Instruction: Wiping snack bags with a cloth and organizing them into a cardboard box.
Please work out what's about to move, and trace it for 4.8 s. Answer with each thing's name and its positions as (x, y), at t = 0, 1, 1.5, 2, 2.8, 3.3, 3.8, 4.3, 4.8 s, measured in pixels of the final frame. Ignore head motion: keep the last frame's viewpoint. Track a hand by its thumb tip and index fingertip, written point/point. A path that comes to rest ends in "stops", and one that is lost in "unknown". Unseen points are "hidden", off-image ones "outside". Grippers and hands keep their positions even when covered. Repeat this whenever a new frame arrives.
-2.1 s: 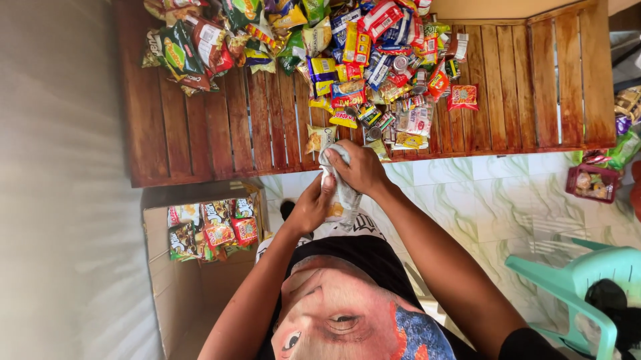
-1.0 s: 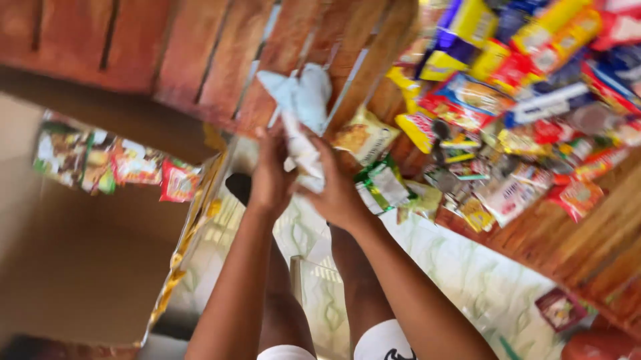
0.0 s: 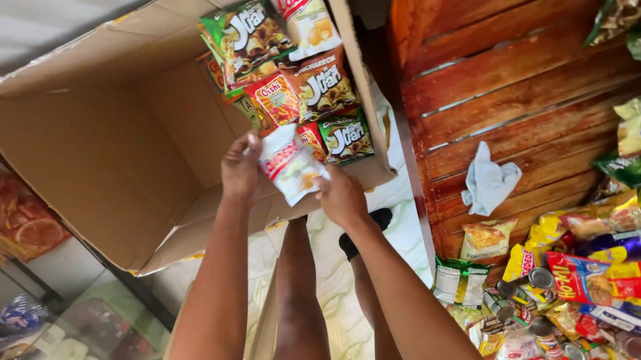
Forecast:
white Loaded snack bag: (292, 164) (291, 150) (299, 149) (302, 186) stops
brown Mang Juan chicharron bag: outside outside outside outside outside outside outside outside (586, 145)
left hand: (254, 137)/(260, 132) (276, 138)/(261, 142) (297, 148)/(280, 144) (282, 129)/(267, 123) (260, 155)/(260, 153) (444, 193)/(440, 184) (525, 94)/(512, 93) (475, 95)/(476, 109) (464, 150)/(441, 148)
right hand: (311, 180)/(314, 172) (301, 163)/(317, 145) (310, 165)/(330, 144) (328, 122)/(344, 99) (348, 200)/(339, 200) (497, 184)/(497, 179) (588, 59)/outside (531, 134)/(568, 104) (503, 169)/(520, 159)

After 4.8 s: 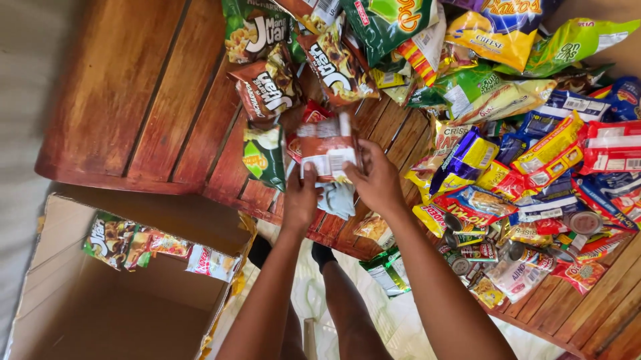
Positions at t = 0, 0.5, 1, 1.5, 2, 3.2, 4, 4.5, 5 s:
light blue cloth: (337, 200) (337, 200) (337, 200) (337, 200) (337, 200) (337, 200) (329, 190) (337, 313) outside
brown Mang Juan chicharron bag: (327, 148) (333, 214) (322, 241) (342, 250) (336, 277) (312, 247) (292, 232) (323, 243) (363, 288)
left hand: (309, 164)/(307, 162) (304, 191)/(303, 210) (307, 225)/(308, 216) (309, 219)/(317, 203) (286, 215)/(292, 209) (274, 220)/(291, 217) (277, 221)/(277, 205) (313, 261)/(303, 229) (321, 285)/(341, 276)
right hand: (343, 163)/(357, 142) (345, 245)/(354, 209) (352, 246)/(347, 250) (360, 272)/(357, 260) (352, 295)/(348, 284) (341, 269)/(325, 278) (330, 197)/(333, 178) (293, 310)/(315, 265) (329, 357)/(343, 316)

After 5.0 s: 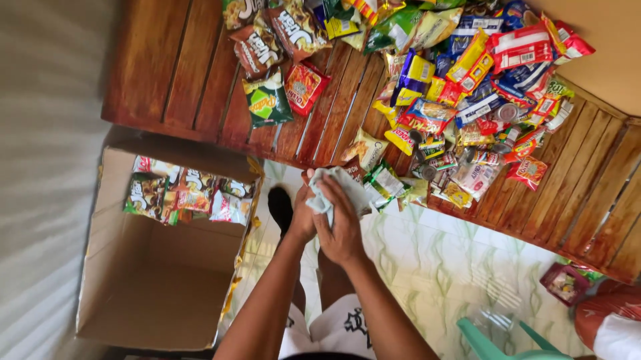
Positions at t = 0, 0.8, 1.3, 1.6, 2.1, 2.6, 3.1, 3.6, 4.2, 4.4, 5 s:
light blue cloth: (334, 192) (401, 228) (457, 325) (466, 290) (445, 283) outside outside (473, 344) outside outside (480, 320)
brown Mang Juan chicharron bag: (346, 185) (346, 220) (362, 259) (380, 264) (358, 239) (367, 246) (350, 260) (356, 276) (369, 258) (374, 289) (363, 276)
left hand: (312, 181)/(329, 181) (333, 185)/(351, 201) (358, 219)/(366, 236) (339, 229)/(373, 232) (304, 229)/(345, 207) (352, 221)/(369, 227) (354, 256)/(367, 241) (345, 232)/(365, 233) (335, 226)/(372, 216) (371, 245)/(399, 237) (364, 256)/(377, 245)
right hand: (316, 208)/(323, 182) (369, 207)/(373, 183) (390, 274)/(399, 249) (422, 242)/(420, 222) (405, 244)/(412, 222) (382, 326)/(367, 322) (394, 330)/(400, 294) (413, 277)/(411, 253) (460, 314)/(470, 295) (426, 290)/(433, 261) (420, 252)/(415, 229)

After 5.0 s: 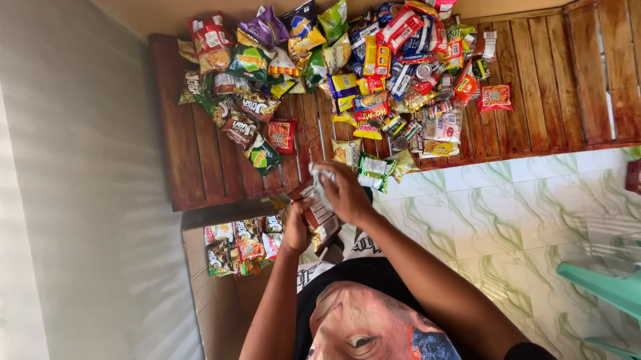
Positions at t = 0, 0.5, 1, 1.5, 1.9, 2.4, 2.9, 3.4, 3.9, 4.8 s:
light blue cloth: (320, 181) (322, 177) (340, 211) (317, 209) (300, 211) (303, 206) (322, 178) (319, 191) (329, 159) (322, 164)
brown Mang Juan chicharron bag: (317, 215) (313, 212) (311, 209) (304, 193) (315, 185) (322, 195) (325, 227) (334, 226) (302, 194) (315, 181)
left hand: (307, 201)/(320, 194) (281, 189)/(305, 183) (276, 192)/(304, 176) (263, 193)/(288, 184) (266, 188)/(301, 179) (283, 208)/(295, 192) (320, 211)/(327, 207) (338, 219)/(321, 209) (305, 199)/(303, 191) (312, 195)/(312, 195)
right hand: (323, 178)/(318, 168) (322, 186)/(320, 178) (338, 211)/(335, 206) (320, 221)/(312, 201) (304, 233)/(296, 201) (301, 231)/(297, 200) (316, 178)/(321, 176) (310, 194)/(321, 185) (326, 157)/(337, 150) (323, 165)/(328, 168)

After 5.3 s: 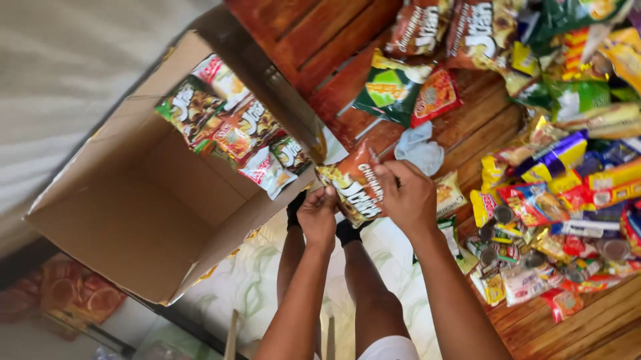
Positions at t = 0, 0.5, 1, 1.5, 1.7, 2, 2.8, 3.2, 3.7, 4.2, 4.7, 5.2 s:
white Loaded snack bag: (267, 172) (267, 172) (267, 172) (267, 172) (267, 172) (267, 172) (267, 172) (248, 142) (243, 145) (241, 171) stops
brown Mang Juan chicharron bag: (356, 185) (237, 175) (176, 153) (170, 92) (160, 58) (174, 46) (169, 58) stops
left hand: (332, 189)/(333, 190) (236, 190)/(234, 186) (190, 159)/(194, 154) (174, 101)/(172, 102) (175, 71)/(176, 76) (184, 61)/(182, 65) (166, 103)/(161, 106) (238, 136)/(242, 143) (249, 143)/(241, 151) (221, 140)/(228, 141) (211, 134)/(209, 130) (197, 141)/(198, 136)
right hand: (392, 166)/(389, 162) (241, 154)/(230, 153) (176, 116)/(187, 111) (198, 86)/(214, 71) (188, 82)/(187, 52) (211, 83)/(193, 48) (211, 101)/(198, 78) (265, 152)/(279, 129) (244, 144)/(248, 131) (229, 121)/(228, 92) (235, 124)/(232, 96) (220, 139)/(212, 116)

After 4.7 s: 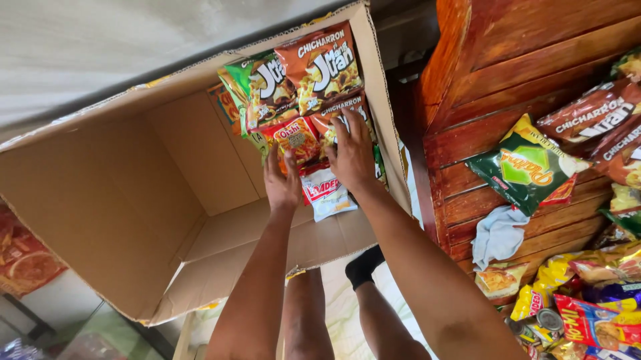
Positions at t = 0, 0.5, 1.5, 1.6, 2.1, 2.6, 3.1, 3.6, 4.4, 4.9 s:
small green Piattos bag: (526, 165) (526, 165) (521, 296) (554, 343) outside outside outside outside outside outside
left hand: (290, 152)/(274, 141) (263, 155)/(256, 146) (495, 260)/(477, 251) (530, 303)/(514, 278) outside/(580, 359) outside outside outside outside outside
right hand: (326, 147)/(337, 117) (335, 173)/(339, 146) (492, 335)/(482, 318) (523, 357)/(509, 337) outside outside outside outside outside outside

